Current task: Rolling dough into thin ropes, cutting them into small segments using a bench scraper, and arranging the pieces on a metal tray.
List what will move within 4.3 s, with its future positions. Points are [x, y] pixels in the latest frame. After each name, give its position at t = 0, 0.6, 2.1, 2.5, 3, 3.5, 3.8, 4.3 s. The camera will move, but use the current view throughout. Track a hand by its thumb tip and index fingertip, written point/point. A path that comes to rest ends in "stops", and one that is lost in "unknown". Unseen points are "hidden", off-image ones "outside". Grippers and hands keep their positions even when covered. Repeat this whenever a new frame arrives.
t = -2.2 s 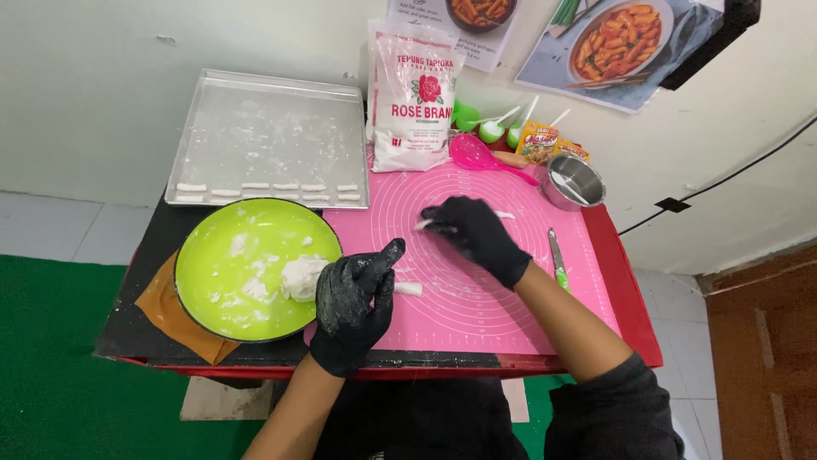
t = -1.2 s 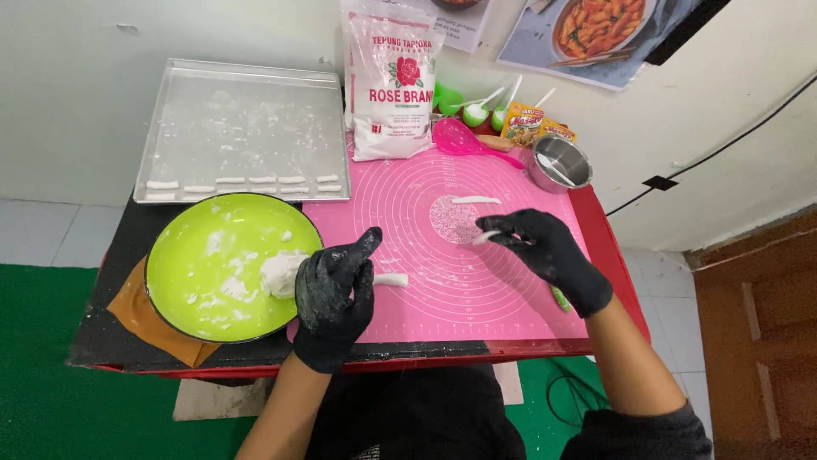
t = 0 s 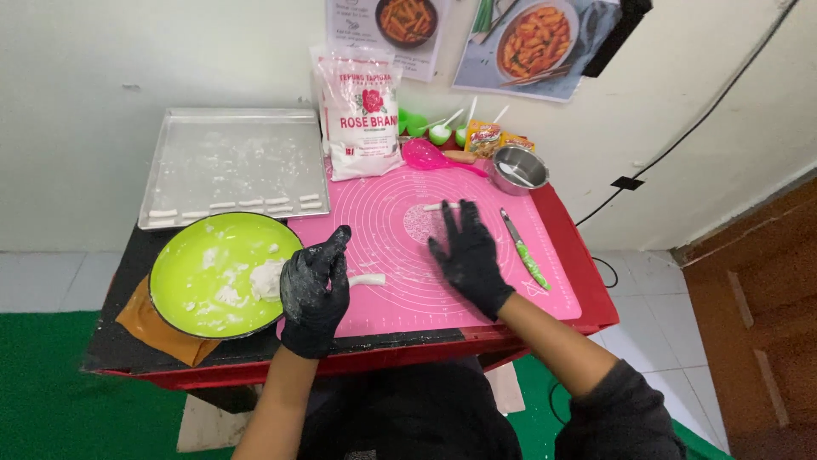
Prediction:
white dough rope: [456, 282] [456, 282] hidden hidden hidden [436, 237] hidden hidden
right hand: [431, 243]/[443, 205] [426, 218]/[423, 187] [400, 220]/[394, 182] [395, 257]/[386, 211] [393, 244]/[380, 206] [407, 183]/[396, 153] [403, 233]/[396, 191] [397, 223]/[391, 182]

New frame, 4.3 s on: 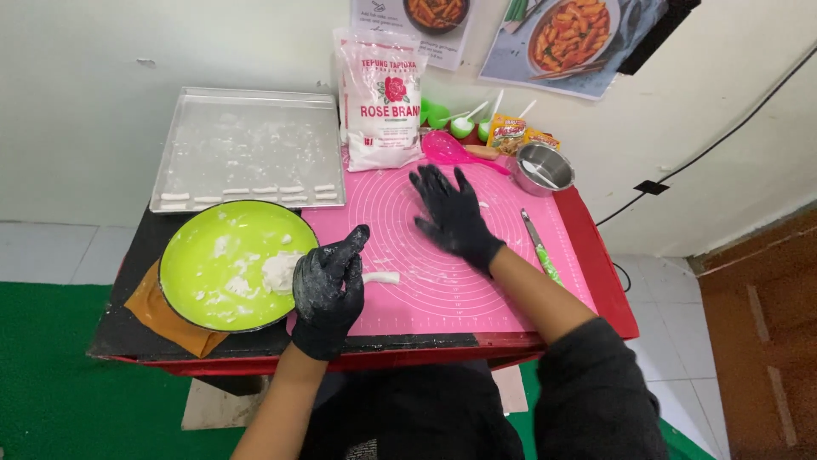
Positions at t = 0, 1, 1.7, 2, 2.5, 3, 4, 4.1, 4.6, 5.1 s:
right hand: [414, 217]/[410, 174] [427, 265]/[418, 222] [416, 168]/[413, 134] [412, 204]/[405, 167] [422, 235]/[414, 193] [497, 129]/[478, 106] [437, 257]/[429, 214] [434, 244]/[428, 202] [437, 152]/[437, 124] [504, 189]/[514, 159]

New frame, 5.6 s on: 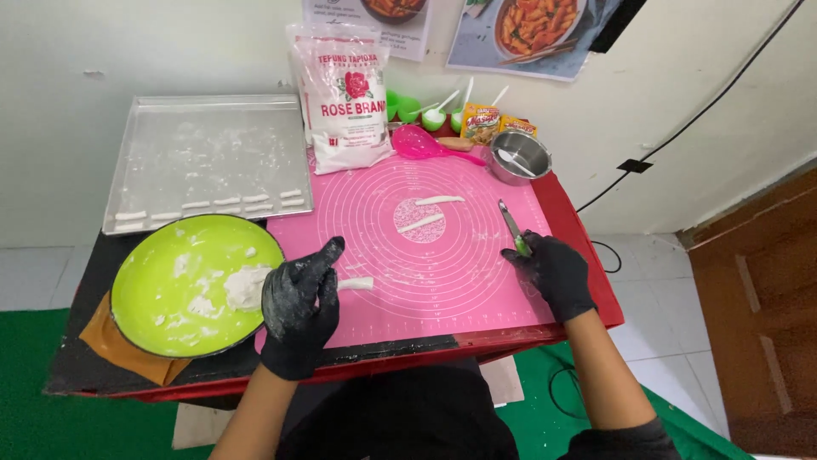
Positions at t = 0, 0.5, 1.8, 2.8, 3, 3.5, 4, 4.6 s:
green-handled knife: [516, 233] [513, 212] [435, 243] [435, 244] [435, 242] [423, 247] [434, 242] [434, 243]
left hand: [336, 264]/[332, 252] [387, 180]/[383, 158] [348, 168]/[336, 147] stops
right hand: [506, 254]/[523, 235] [514, 235]/[521, 239] [441, 268]/[447, 247] [441, 270]/[443, 246] [442, 269]/[445, 244] [432, 276]/[433, 250] [442, 268]/[445, 247] [441, 269]/[445, 246]

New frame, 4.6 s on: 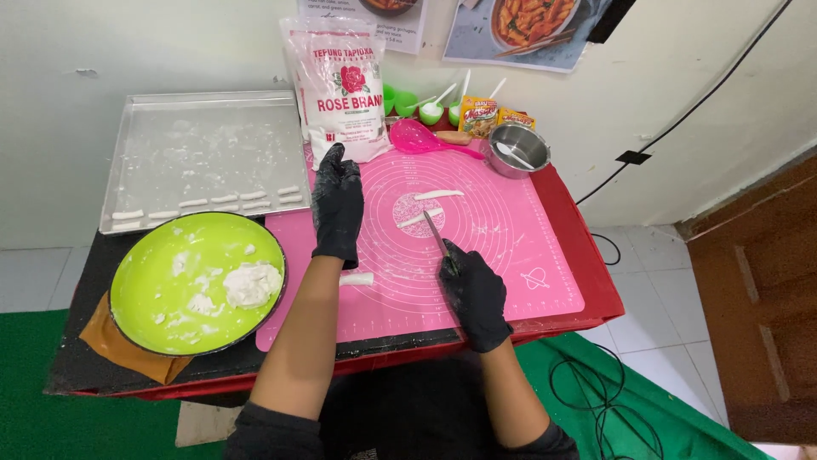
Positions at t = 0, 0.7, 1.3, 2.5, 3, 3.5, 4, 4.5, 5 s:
green-handled knife: [439, 240] [439, 240] [441, 239] [440, 239] [441, 239] [450, 228] [450, 239] [421, 249] [422, 248]
right hand: [444, 265]/[447, 242] [445, 264]/[447, 240] [446, 261]/[447, 239] [445, 261]/[447, 239] [442, 262]/[448, 238] [454, 255]/[457, 232] [450, 261]/[461, 251] [425, 271]/[426, 253] [426, 270]/[428, 251]

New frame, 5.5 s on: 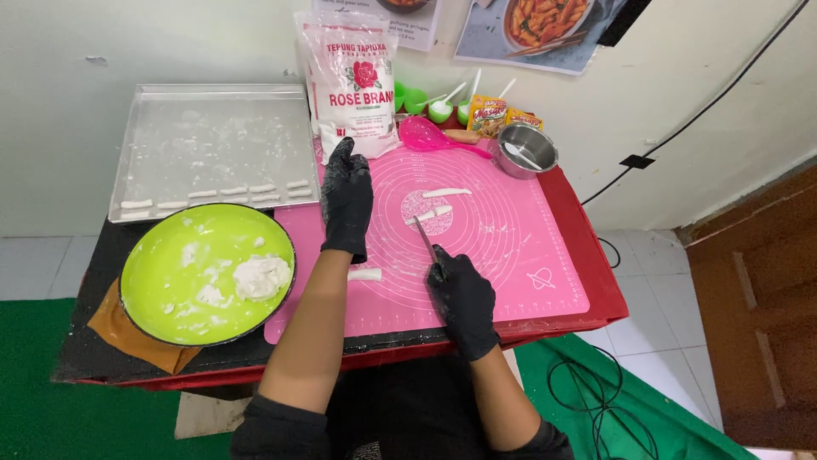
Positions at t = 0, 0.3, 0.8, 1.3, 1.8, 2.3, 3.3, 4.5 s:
green-handled knife: [428, 245] [425, 246] [423, 238] [427, 239] [463, 223] [514, 220] hidden hidden
left hand: [357, 155]/[348, 137] [356, 155]/[348, 138] [371, 167]/[373, 158] [416, 206]/[409, 185] [368, 180]/[362, 154] [227, 249]/[219, 223] [369, 143]/[341, 111] [358, 161]/[345, 140]
right hand: [433, 271]/[434, 249] [431, 272]/[431, 249] [430, 268]/[433, 246] [432, 263]/[437, 243] [467, 246]/[477, 241] [522, 241]/[525, 223] [440, 218]/[434, 205] [445, 213]/[444, 203]

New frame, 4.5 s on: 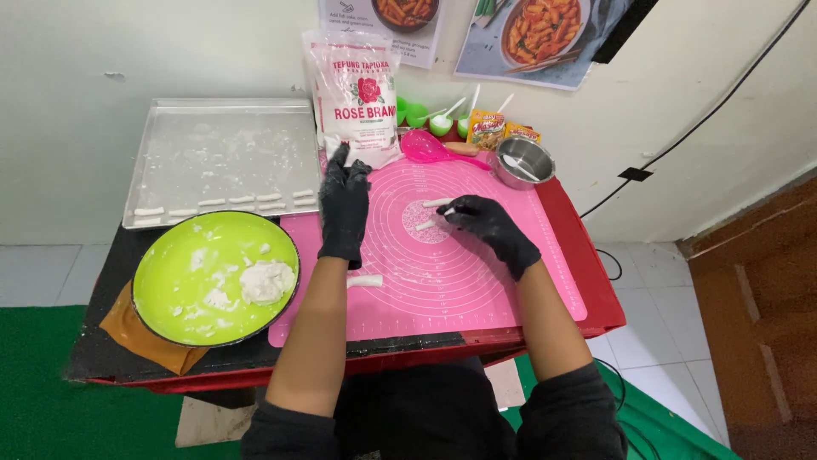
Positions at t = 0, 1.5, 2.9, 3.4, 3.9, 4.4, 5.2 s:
short white dough segment: [446, 210] hidden hidden [399, 193] [412, 194] stops
left hand: [361, 168]/[349, 148] [403, 210]/[406, 192] [375, 168]/[390, 179] [376, 175]/[404, 180] [375, 167]/[410, 174] [382, 164]/[405, 174] [383, 163]/[405, 180]
right hand: [443, 218]/[442, 208] [403, 201]/[404, 175] [401, 205]/[384, 177] [401, 191]/[398, 163] [395, 197]/[397, 170] [393, 198]/[397, 171] [389, 208]/[395, 173]

